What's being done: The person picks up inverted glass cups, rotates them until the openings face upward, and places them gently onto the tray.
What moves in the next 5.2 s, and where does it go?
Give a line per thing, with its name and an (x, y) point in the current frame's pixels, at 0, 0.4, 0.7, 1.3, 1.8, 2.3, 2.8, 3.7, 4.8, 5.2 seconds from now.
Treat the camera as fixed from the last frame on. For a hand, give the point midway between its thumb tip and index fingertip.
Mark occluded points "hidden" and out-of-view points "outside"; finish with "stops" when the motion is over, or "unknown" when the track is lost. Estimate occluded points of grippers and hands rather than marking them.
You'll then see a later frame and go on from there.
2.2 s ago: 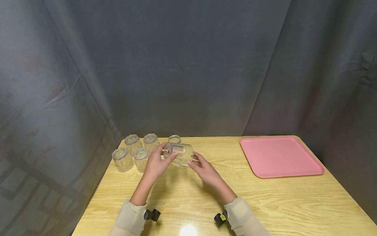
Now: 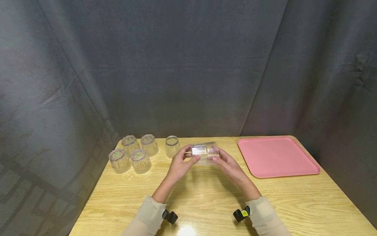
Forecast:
clear faceted glass cup: (204, 153) (210, 154) (213, 154) (220, 153) (226, 153) (232, 154) (237, 154) (246, 153) (254, 152) (257, 151)
left hand: (198, 152) (205, 153) (208, 153) (215, 152) (221, 152) (226, 153) (231, 154) (241, 153) (248, 153) (250, 154)
right hand: (214, 153) (220, 153) (223, 153) (231, 153) (237, 152) (244, 153) (248, 153) (256, 151) (266, 150) (272, 148)

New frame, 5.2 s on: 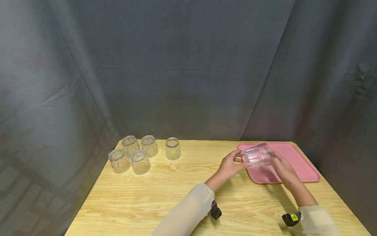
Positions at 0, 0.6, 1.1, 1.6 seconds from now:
clear faceted glass cup: (257, 155) (268, 154) (273, 153) (278, 152)
left hand: (250, 158) (248, 163) (248, 168) (252, 172)
right hand: (273, 153) (283, 150) (287, 148) (293, 148)

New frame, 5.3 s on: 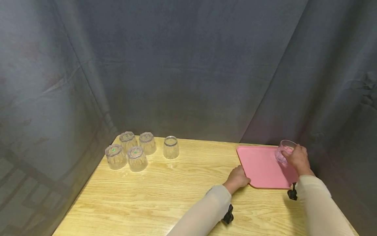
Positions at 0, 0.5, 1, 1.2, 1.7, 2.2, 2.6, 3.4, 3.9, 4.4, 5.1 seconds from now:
right hand: (297, 150) (297, 149) (297, 147) (296, 146) (287, 146) (277, 147) (269, 150) (257, 156) (250, 159) (244, 160) (235, 162)

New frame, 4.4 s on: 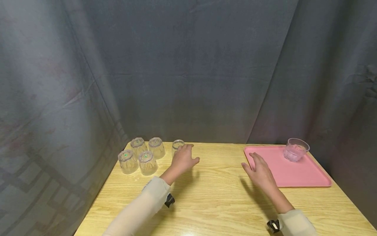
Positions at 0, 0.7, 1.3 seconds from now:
left hand: (198, 153) (189, 151) (183, 147)
right hand: (250, 159) (241, 161) (234, 163)

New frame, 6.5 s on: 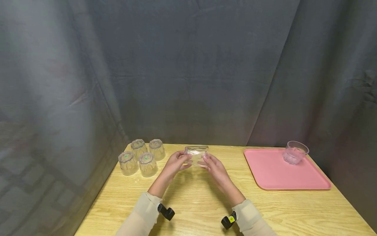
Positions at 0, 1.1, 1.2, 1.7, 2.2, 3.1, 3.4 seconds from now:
clear smooth glass cup: (197, 156) (207, 156) (208, 156) (214, 156) (220, 157) (228, 157) (230, 157)
left hand: (191, 154) (202, 156) (203, 156) (209, 157) (215, 157) (223, 158) (225, 158)
right hand: (206, 156) (217, 156) (218, 156) (224, 155) (231, 156) (239, 157) (242, 157)

